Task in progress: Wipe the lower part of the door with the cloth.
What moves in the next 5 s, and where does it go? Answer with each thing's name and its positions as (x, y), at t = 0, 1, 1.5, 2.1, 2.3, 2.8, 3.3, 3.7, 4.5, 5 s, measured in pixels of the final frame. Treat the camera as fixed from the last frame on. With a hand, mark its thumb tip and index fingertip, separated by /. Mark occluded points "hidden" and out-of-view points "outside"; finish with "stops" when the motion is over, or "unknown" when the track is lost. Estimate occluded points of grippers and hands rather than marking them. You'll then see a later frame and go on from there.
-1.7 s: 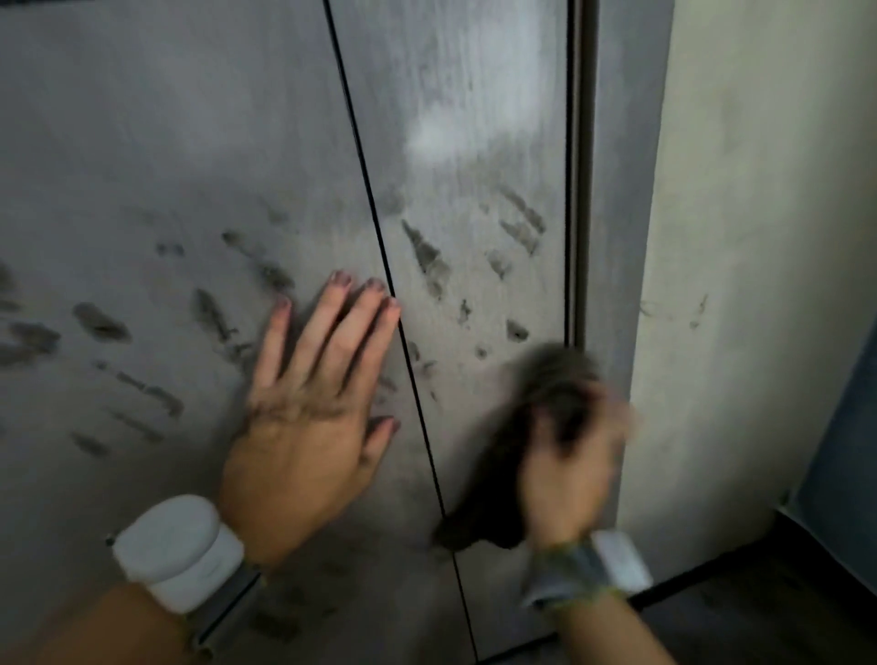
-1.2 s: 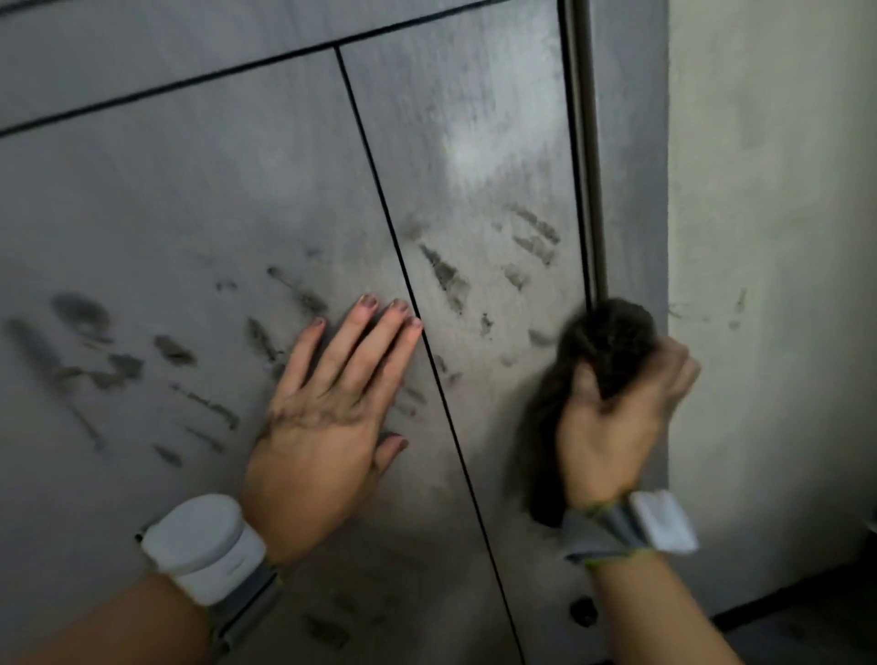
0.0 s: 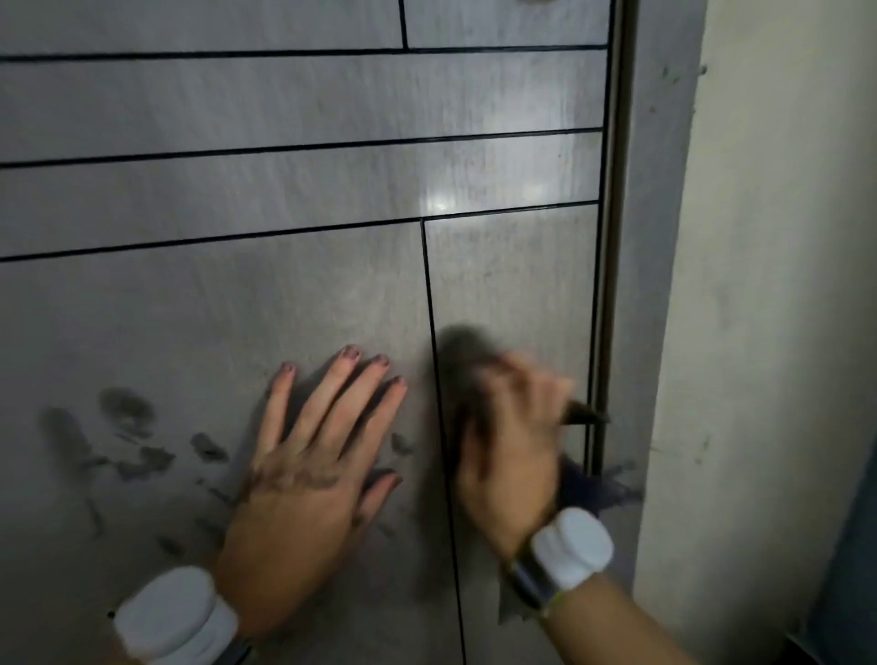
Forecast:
dark gray cloth: (480, 398) (560, 306) (499, 594) (537, 660) (565, 621) outside (598, 635) (602, 500) (487, 494) (385, 536)
left hand: (391, 465)/(387, 381) (313, 451)/(320, 369) (446, 603)/(439, 525) (522, 572)/(529, 580) (538, 552)/(545, 538) (564, 615)/(584, 566) (522, 586)/(540, 544) (516, 467)/(543, 391) (483, 581)/(476, 492) (305, 515)/(301, 493)
right hand: (474, 421)/(482, 358) (564, 281)/(588, 229) (508, 504)/(529, 494) (555, 585)/(561, 640) (613, 586)/(582, 579) outside (630, 630)/(638, 605) (621, 494)/(643, 462) (495, 475)/(517, 446) (437, 496)/(482, 440)

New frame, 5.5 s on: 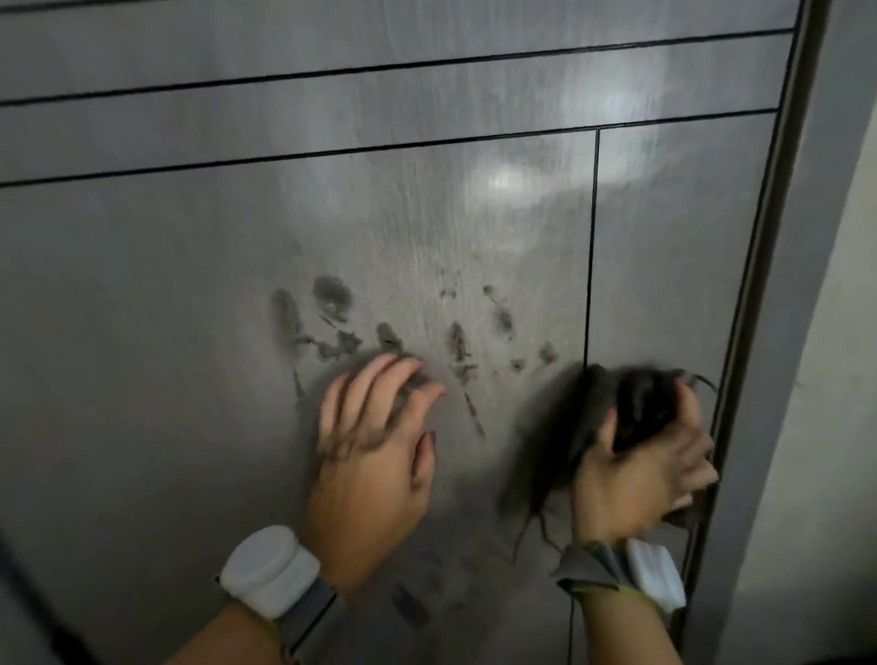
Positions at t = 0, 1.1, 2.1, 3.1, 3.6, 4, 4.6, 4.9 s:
dark gray cloth: (617, 418) (506, 297) (318, 353) (302, 236) (303, 236) (345, 372) (372, 351) (389, 464)
left hand: (424, 437)/(435, 390) (343, 397)/(337, 322) (236, 375)/(240, 338) (272, 285)/(254, 236) (280, 289)/(272, 241) (313, 420)/(322, 367) (339, 409)/(343, 351) (362, 511)/(369, 467)
right hand: (607, 416)/(679, 386) (519, 287)/(536, 203) (323, 371)/(260, 310) (326, 253)/(305, 192) (355, 269)/(327, 202) (396, 385)/(354, 344) (423, 363)/(396, 318) (423, 479)/(406, 437)

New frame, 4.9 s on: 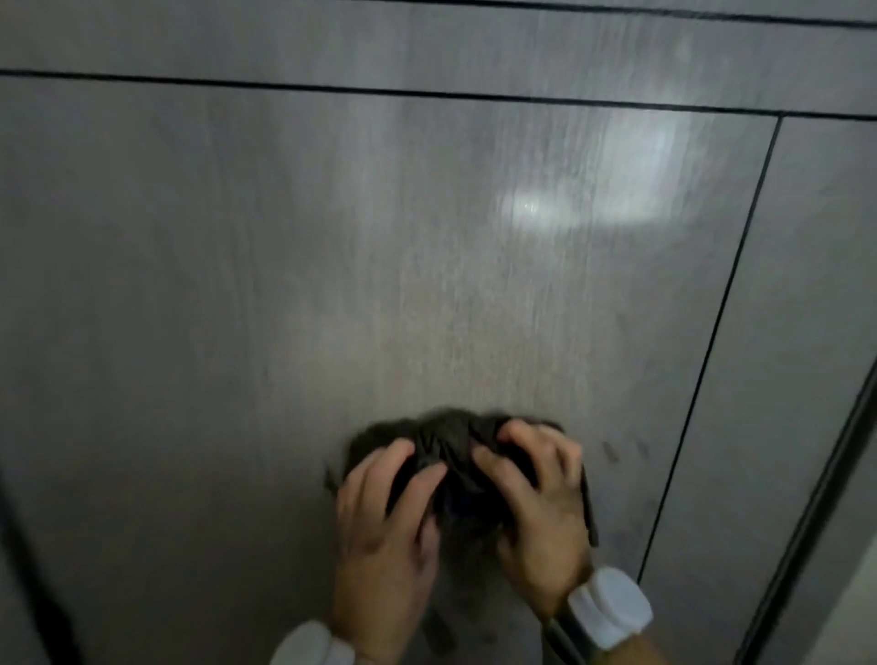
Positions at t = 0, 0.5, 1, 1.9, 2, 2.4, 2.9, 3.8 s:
dark gray cloth: (459, 463) (472, 492) (609, 448) (702, 489) (683, 491) (632, 580) (511, 528) (353, 589)
left hand: (423, 513)/(439, 463) (442, 558)/(461, 497) (578, 510)/(598, 447) (656, 542)/(671, 492) (656, 542)/(668, 503) (598, 644)/(616, 572) (464, 569)/(480, 514) (319, 624)/(326, 584)
right hand: (495, 486)/(480, 436) (518, 536)/(507, 483) (642, 508)/(640, 448) (713, 517)/(732, 468) (688, 525)/(712, 479) (666, 607)/(653, 549) (535, 566)/(529, 508) (390, 620)/(371, 567)

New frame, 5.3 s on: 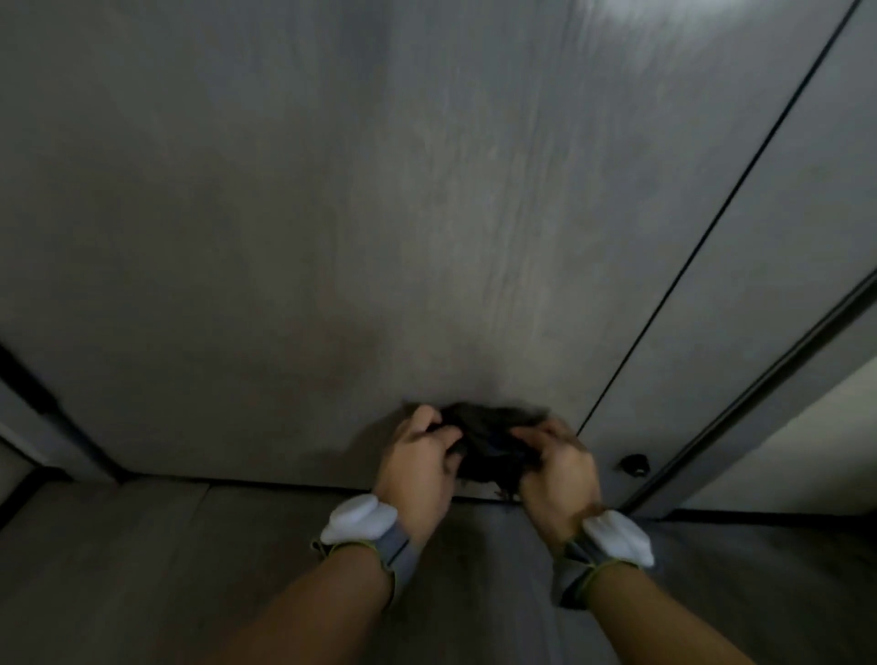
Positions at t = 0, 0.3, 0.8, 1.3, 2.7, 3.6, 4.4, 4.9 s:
dark gray cloth: (486, 441) (586, 379) (613, 378) (453, 460) (443, 415) (264, 398) (99, 455) (334, 498)
left hand: (456, 448)/(460, 435) (547, 390)/(553, 368) (571, 393)/(583, 369) (424, 466)/(428, 448) (390, 413)/(391, 392) (129, 402)/(151, 412) (48, 472)/(53, 458) (187, 442)/(203, 459)
right hand: (525, 461)/(504, 429) (609, 397)/(610, 357) (635, 383)/(640, 352) (473, 470)/(474, 455) (486, 408)/(492, 392) (279, 389)/(301, 359) (103, 424)/(144, 407) (416, 471)/(417, 480)

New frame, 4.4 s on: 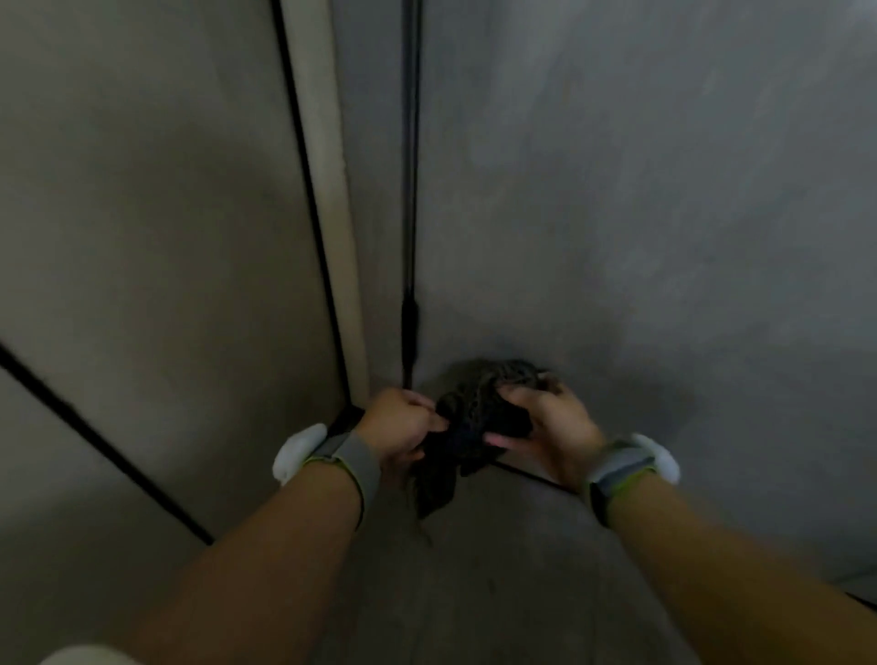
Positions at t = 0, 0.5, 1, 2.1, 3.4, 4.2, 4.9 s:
dark gray cloth: (469, 418) (696, 522) (618, 571) (388, 529) (757, 617) outside outside
left hand: (442, 422)/(440, 411) (557, 428)/(570, 448) (508, 497)/(499, 486) (351, 499)/(353, 493) (642, 601)/(646, 541) outside/(802, 616) outside
right hand: (495, 395)/(504, 385) (815, 526)/(805, 535) (784, 592)/(771, 583) (360, 541)/(380, 486) (690, 595)/(710, 567) outside/(845, 619) outside

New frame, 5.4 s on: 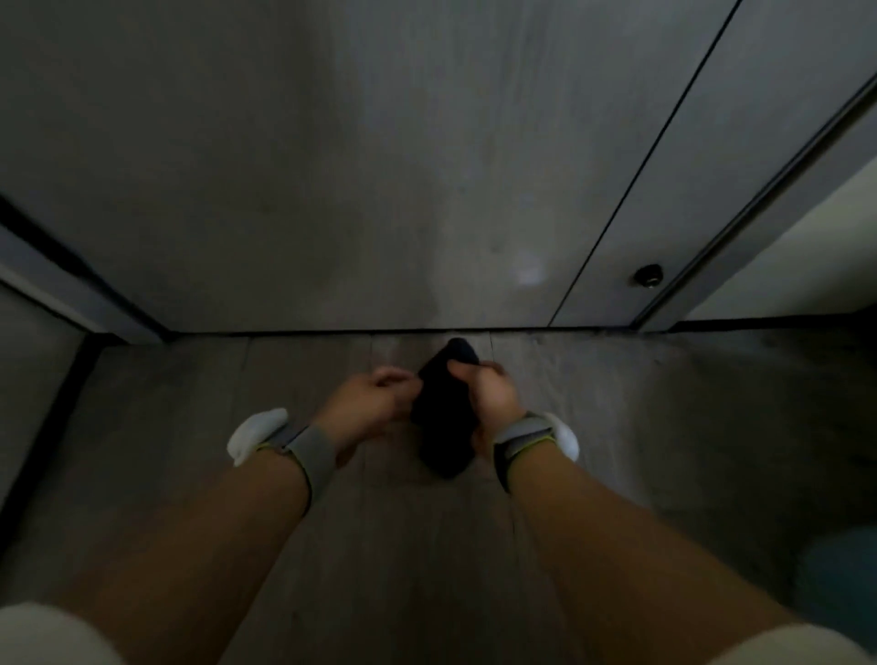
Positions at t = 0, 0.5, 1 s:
dark gray cloth: (447, 409) outside hidden
left hand: (418, 386)/(423, 382) outside unknown
right hand: (445, 371)/(451, 371) outside unknown

